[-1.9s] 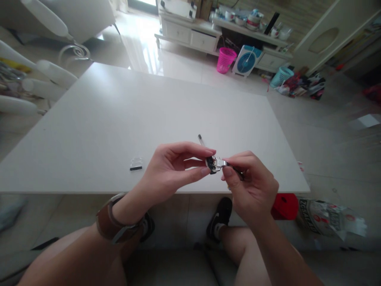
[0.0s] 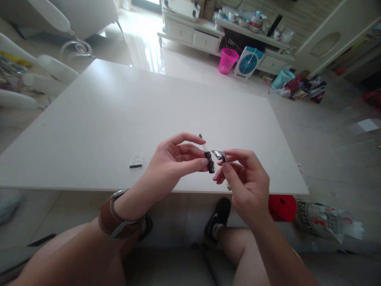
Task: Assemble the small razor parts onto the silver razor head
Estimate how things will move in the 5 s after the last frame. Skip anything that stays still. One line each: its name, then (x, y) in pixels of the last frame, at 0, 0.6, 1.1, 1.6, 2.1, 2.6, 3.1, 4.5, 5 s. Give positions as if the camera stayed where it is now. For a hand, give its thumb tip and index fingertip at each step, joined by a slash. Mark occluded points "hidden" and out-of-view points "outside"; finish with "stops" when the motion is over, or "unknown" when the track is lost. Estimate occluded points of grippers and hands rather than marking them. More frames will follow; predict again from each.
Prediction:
silver and black razor handle: (226, 161) (234, 182) (263, 160) (246, 172) (243, 173) (248, 174) (253, 172) (247, 168) (242, 168)
black razor blade cartridge: (210, 162) (204, 156) (204, 158) (206, 163) (206, 163) (207, 164) (209, 162) (209, 165) (207, 166)
left hand: (212, 161)/(204, 145) (207, 154)/(198, 142) (208, 154)/(200, 144) (212, 162)/(202, 148) (212, 164)/(203, 149) (213, 161)/(205, 150) (212, 161)/(208, 152) (214, 161)/(211, 157) (214, 163)/(211, 158)
right hand: (223, 163)/(225, 156) (232, 160)/(225, 156) (234, 162)/(228, 157) (219, 172)/(217, 159) (219, 171)/(215, 161) (221, 171)/(219, 162) (225, 171)/(223, 162) (223, 170)/(217, 161) (219, 170)/(217, 167)

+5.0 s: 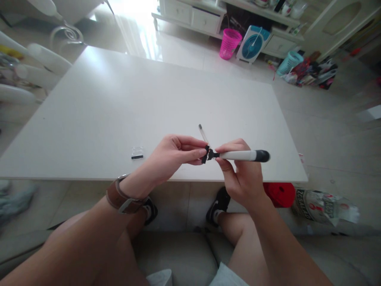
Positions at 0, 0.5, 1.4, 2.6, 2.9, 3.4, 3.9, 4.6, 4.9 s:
silver and black razor handle: (239, 155) (233, 157) (232, 156) (225, 155) (224, 156) (222, 157) (217, 158) stops
black razor blade cartridge: (205, 154) (205, 154) (201, 152) (202, 156) (202, 156) (201, 157) (200, 157) (197, 157) (198, 156)
left hand: (212, 151)/(209, 146) (211, 151)/(210, 147) (207, 148)/(203, 141) (207, 151)/(203, 142) (208, 152)/(203, 144) (208, 153)/(203, 146) (206, 157)/(204, 149) (200, 155)/(201, 144) (202, 154)/(201, 143)
right hand: (217, 158)/(214, 154) (215, 159)/(212, 157) (214, 158)/(210, 156) (212, 158)/(205, 157) (211, 159)/(205, 159) (209, 161)/(206, 161) (208, 161)/(206, 165) (205, 159)/(203, 160) (207, 159)/(204, 159)

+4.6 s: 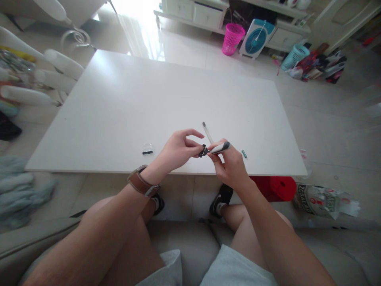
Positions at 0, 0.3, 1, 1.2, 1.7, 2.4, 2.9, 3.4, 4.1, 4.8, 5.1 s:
silver and black razor handle: (218, 149) (219, 149) (227, 147) (227, 148) (232, 152) (243, 156) (236, 154) (231, 153) (229, 152) (219, 154) (217, 156)
left hand: (205, 149)/(205, 140) (207, 148)/(206, 139) (208, 147)/(205, 138) (209, 146)/(206, 138) (211, 145)/(206, 136) (213, 146)/(208, 135) (213, 147)/(208, 137) (212, 150)/(209, 139) (212, 151)/(209, 141) (207, 153)/(206, 144) (207, 156)/(206, 146)
right hand: (210, 152)/(208, 153) (211, 152)/(209, 153) (215, 152)/(213, 152) (215, 152)/(212, 152) (217, 153)/(215, 152) (221, 154)/(219, 153) (218, 155)/(216, 154) (215, 156)/(213, 157) (215, 156)/(213, 157) (208, 157)/(206, 159) (207, 159)/(205, 160)

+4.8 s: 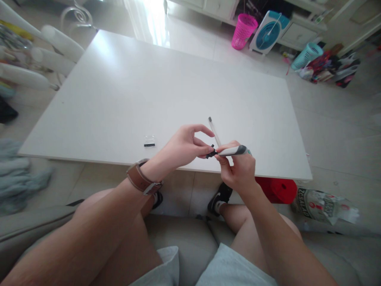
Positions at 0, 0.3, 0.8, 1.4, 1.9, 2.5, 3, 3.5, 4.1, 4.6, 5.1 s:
silver and black razor handle: (230, 151) (227, 153) (235, 150) (231, 152) (232, 152) (229, 147) (254, 147) (259, 135) (252, 135) stops
black razor blade cartridge: (210, 152) (209, 153) (212, 149) (211, 151) (212, 152) (210, 149) (216, 144) (221, 142) stops
left hand: (216, 150)/(215, 140) (215, 152)/(214, 142) (218, 147)/(216, 139) (218, 151)/(217, 140) (216, 154)/(218, 140) (213, 149)/(213, 138) (220, 145)/(216, 133) (225, 141)/(222, 135) (227, 141)/(222, 137) stops
right hand: (217, 154)/(215, 156) (215, 155)/(214, 157) (221, 152)/(218, 154) (219, 153)/(216, 156) (219, 154)/(216, 157) (218, 150)/(216, 151) (232, 150)/(232, 146) (249, 136)/(249, 134) (249, 137)/(251, 133) (253, 135)/(252, 131) (249, 135)/(251, 132)

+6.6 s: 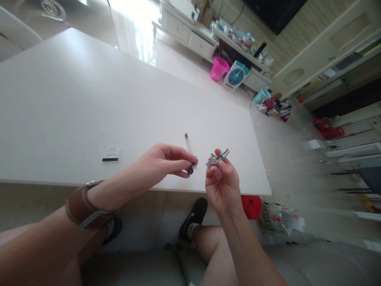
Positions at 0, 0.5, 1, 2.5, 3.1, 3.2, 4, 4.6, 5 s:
silver and black razor handle: (218, 157) (213, 155) (201, 168) (214, 174) (209, 172) stops
black razor blade cartridge: (192, 167) (189, 166) hidden (193, 163) (194, 164) (194, 162) (190, 158) (192, 159) (193, 161)
left hand: (195, 165)/(199, 162) (203, 164)/(199, 164) (199, 168)/(192, 170) (194, 167)/(200, 158) (198, 172)/(202, 159) (198, 168)/(201, 159) (197, 158)/(199, 156) (197, 162)/(200, 153) (197, 166)/(198, 155)
right hand: (217, 158)/(220, 151) (199, 158)/(209, 154) (195, 172)/(194, 170) (205, 176)/(203, 183) (207, 171)/(203, 182) (208, 171)/(203, 181) (208, 167)/(198, 175) (206, 165)/(197, 173) (207, 164)/(198, 171)

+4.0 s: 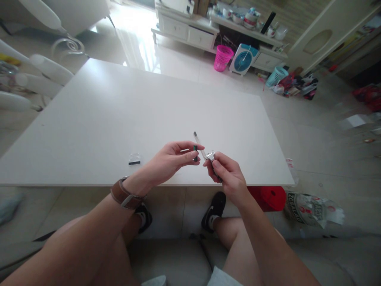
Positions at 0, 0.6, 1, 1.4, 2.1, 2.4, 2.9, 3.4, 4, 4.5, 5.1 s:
silver and black razor handle: (214, 166) (214, 164) (215, 165) (214, 165) (211, 164) (211, 164) (214, 162) (214, 160) (212, 163) (216, 186) (212, 186)
left hand: (201, 152)/(204, 151) (202, 156)/(204, 148) (202, 159)/(203, 150) (201, 154)/(204, 149) (200, 155)/(198, 151) (201, 156)/(198, 151) (201, 157)/(196, 155) (199, 151)/(198, 151) (201, 156)/(192, 144) (203, 156)/(199, 150) (203, 160)/(200, 152)
right hand: (213, 160)/(205, 168) (210, 158)/(204, 166) (212, 157)/(205, 165) (212, 157)/(205, 165) (210, 159)/(204, 167) (209, 161)/(205, 169) (211, 159)/(207, 167) (211, 156)/(204, 162) (207, 158)/(208, 156) (199, 163)/(207, 166) (197, 162)/(204, 164)

